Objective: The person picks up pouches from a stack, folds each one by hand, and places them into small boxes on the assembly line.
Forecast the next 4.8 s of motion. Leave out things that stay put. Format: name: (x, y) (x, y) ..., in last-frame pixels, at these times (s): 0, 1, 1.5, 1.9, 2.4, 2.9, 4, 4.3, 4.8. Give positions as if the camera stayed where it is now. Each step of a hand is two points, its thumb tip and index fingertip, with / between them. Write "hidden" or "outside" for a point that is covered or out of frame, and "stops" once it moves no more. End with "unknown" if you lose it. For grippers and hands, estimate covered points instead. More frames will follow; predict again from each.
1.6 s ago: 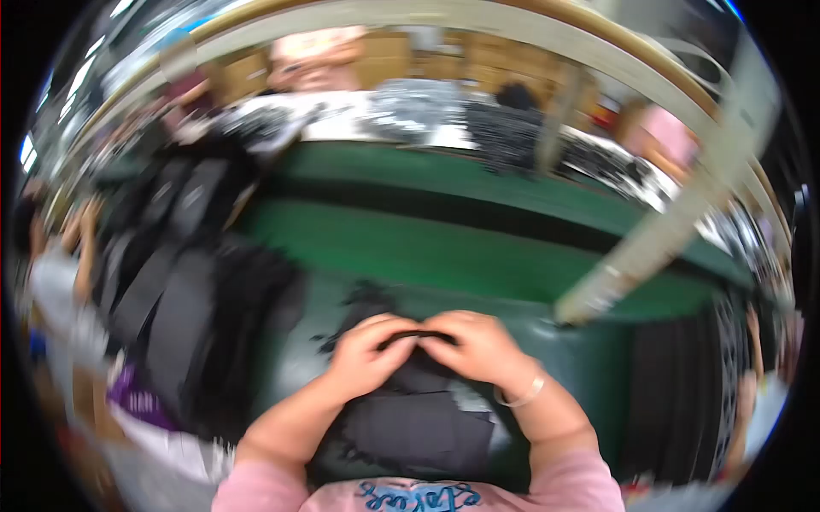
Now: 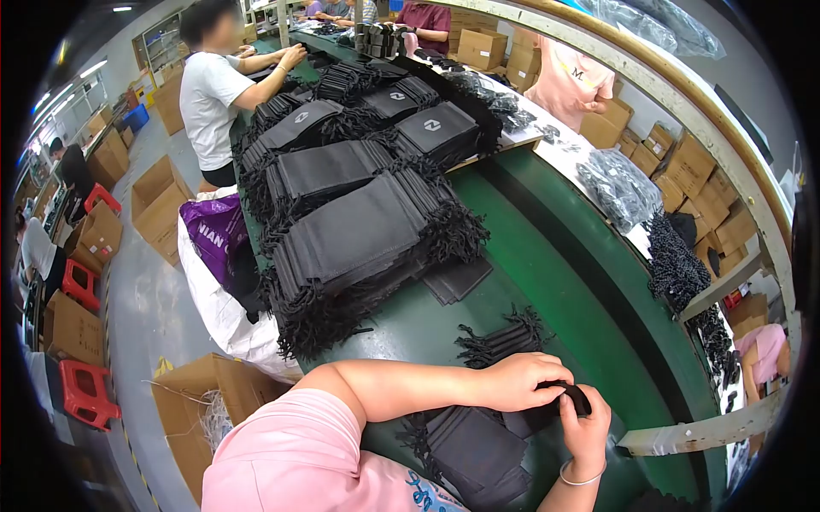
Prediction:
black drawstring pouch: (564, 399) (570, 399) (577, 398) (588, 335) (593, 258) (645, 313) (620, 354) (623, 360) (661, 371)
small open black box: hidden (501, 186) (501, 186) (501, 186) (536, 240) (591, 326) (625, 359) (659, 373) (659, 373)
left hand: (553, 391)/(566, 384) (556, 392)/(568, 384) (551, 392)/(565, 383) (545, 348)/(567, 336) (530, 312)/(548, 283) (615, 294)/(619, 286) (595, 334)/(594, 330) (603, 337)/(612, 322) (539, 348)/(547, 336)
right hand: (562, 403)/(569, 395) (564, 402)/(571, 393) (561, 408)/(570, 392) (541, 264)/(546, 251) (536, 264)/(540, 239) (628, 325)/(631, 310) (609, 343)/(614, 338) (624, 351)/(630, 345) (552, 393)/(561, 384)

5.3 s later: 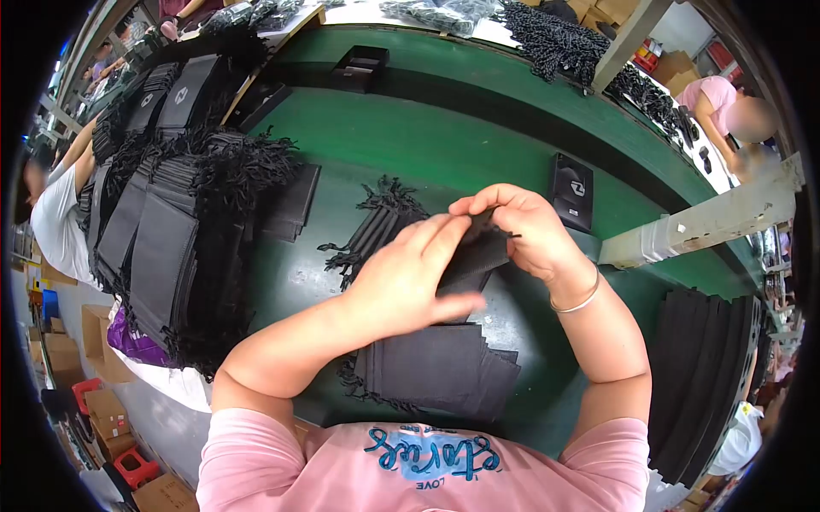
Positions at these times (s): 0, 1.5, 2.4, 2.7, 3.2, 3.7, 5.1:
black drawstring pouch: (471, 253) (405, 146) (506, 138) (519, 152) (628, 179) stops
black drawstring pouch: hidden (439, 272) (439, 272) (439, 272) (439, 272) (451, 262) (469, 232)
small open black box: (361, 67) (435, 111) (502, 147) (516, 162) (625, 182) stops
left hand: (454, 261)/(460, 230) (397, 137)/(405, 122) (485, 116)/(484, 108) (499, 127)/(500, 122) (472, 100)/(462, 85) (402, 237)/(397, 205) (439, 215)/(442, 185)
right hand: (480, 223)/(471, 212) (459, 145)/(458, 135) (518, 128)/(518, 112) (530, 140)/(531, 133) (498, 199)/(506, 191) (473, 255)/(478, 239) (473, 215)/(495, 208)

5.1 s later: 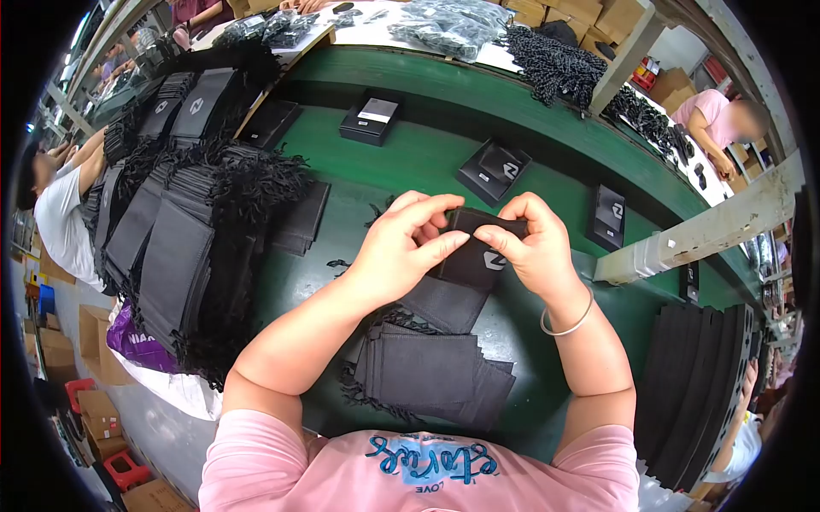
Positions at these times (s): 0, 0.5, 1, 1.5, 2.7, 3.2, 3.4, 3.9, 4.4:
black drawstring pouch: (477, 250) (442, 96) (423, 112) (449, 145) (543, 165) stops
black drawstring pouch: (446, 302) (446, 302) (446, 302) (446, 302) (460, 265) (454, 249) (456, 242) (349, 88) (375, 114)
small open black box: (370, 118) (370, 118) (370, 118) (441, 142) (541, 170) stops
small open black box: hidden hidden hidden hidden (316, 108) (316, 108) (316, 108) (316, 108) (354, 115)
left hand: (449, 234)/(452, 206) (417, 92)/(422, 79) (408, 99)/(410, 94) (433, 121)/(437, 113) (459, 279)/(459, 240) (433, 245)/(434, 223) (429, 226)/(436, 209) (332, 75)/(340, 64) (355, 98)/(362, 93)
right hand: (480, 234)/(499, 228) (445, 105)/(451, 90) (434, 104)/(435, 105) (468, 131)/(469, 122) (472, 241)/(464, 225) (472, 244)/(469, 235) (467, 231)/(464, 219) (361, 81)/(366, 69) (382, 96)/(383, 91)

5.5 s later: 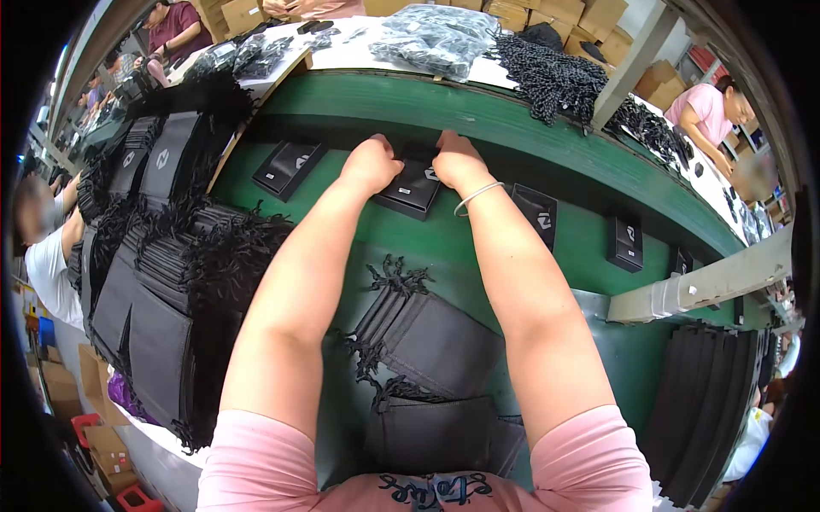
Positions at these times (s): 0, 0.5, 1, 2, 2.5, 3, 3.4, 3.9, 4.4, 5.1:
black drawstring pouch: (418, 175) (447, 185) (478, 198) (604, 246) stops
black drawstring pouch: (443, 346) (443, 346) (443, 346) (443, 346) (476, 329) (468, 315) (477, 303) (358, 135) (381, 166) (426, 183)
small open black box: (413, 187) (443, 192) (475, 208) (601, 253) stops
small open black box: hidden hidden hidden (329, 195) (329, 195) (329, 195) (329, 195) (329, 195) (366, 180) (423, 196)
left hand: (396, 166)/(390, 156) (410, 201)/(400, 163) (466, 178)/(475, 163) (488, 194)/(471, 151) (469, 377)/(461, 320) (458, 347)/(460, 310) (456, 303)/(466, 280) (351, 114)/(359, 102) (377, 140)/(381, 133) (401, 175)/(390, 177)
right hand: (442, 160)/(443, 151) (479, 270)/(480, 264) (489, 187)/(491, 188) (487, 296)/(498, 281) (496, 327)/(496, 315) (498, 331)/(494, 314) (493, 302)/(492, 286) (382, 121)/(391, 107) (406, 145)/(410, 136) (449, 167)/(448, 157)

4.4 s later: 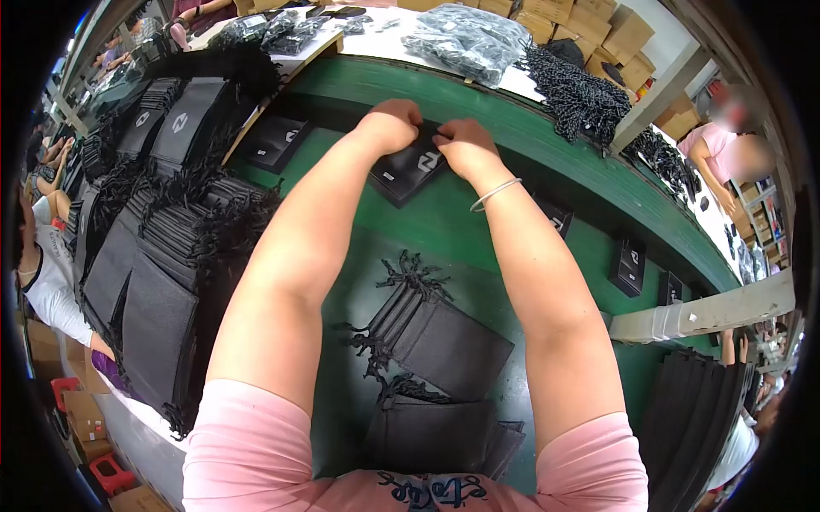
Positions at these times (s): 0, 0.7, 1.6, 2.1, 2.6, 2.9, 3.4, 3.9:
black drawstring pouch: (414, 160) (464, 184) (600, 306) stops
black drawstring pouch: (456, 351) (456, 351) (456, 351) (458, 333) (487, 343) (501, 351) (366, 269) (343, 322)
small open black box: (405, 173) (464, 197) (597, 315) stops
left hand: (408, 134)/(412, 127) (431, 172)/(419, 173) (463, 212)/(464, 190) (445, 329)/(444, 285) (463, 371)/(464, 322) (487, 393)/(489, 360) (358, 323)/(367, 308) (337, 360)/(348, 344)
right hand: (437, 143)/(441, 135) (476, 171)/(475, 161) (521, 253)/(525, 244) (495, 339)/(497, 330) (529, 359)/(523, 348) (511, 354)/(502, 344) (508, 397)/(501, 368) (455, 483)/(438, 451)

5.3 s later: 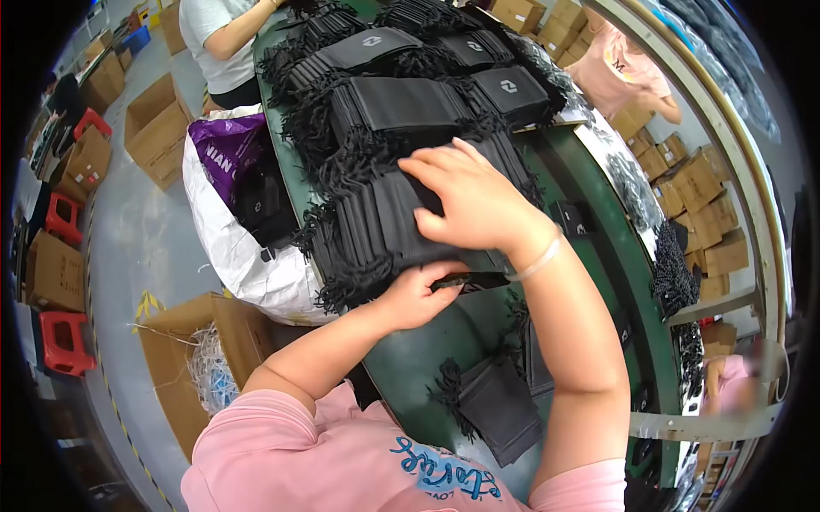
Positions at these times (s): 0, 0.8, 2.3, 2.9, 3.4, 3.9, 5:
black drawstring pouch: (471, 280) (477, 310) (495, 344) (490, 341) (475, 294) (474, 290) (473, 304)
bunch of black pouches: (416, 218) (422, 250) (523, 298) (538, 321) stops
bunch of black pouches: hidden hidden (484, 211) (484, 211) (484, 211) (460, 220) (437, 243)
left hand: (453, 289)/(465, 273) (464, 314)/(476, 297) (481, 338)/(490, 333) (484, 329)/(498, 324) (467, 298)/(481, 288) (463, 297)/(471, 279) (467, 308)/(475, 289)
right hand: (429, 209)/(412, 164) (430, 263)/(424, 197) (535, 290)/(552, 285) (545, 221)/(549, 198) (443, 188)/(461, 168) (481, 252)/(486, 200) (483, 277)/(480, 240)

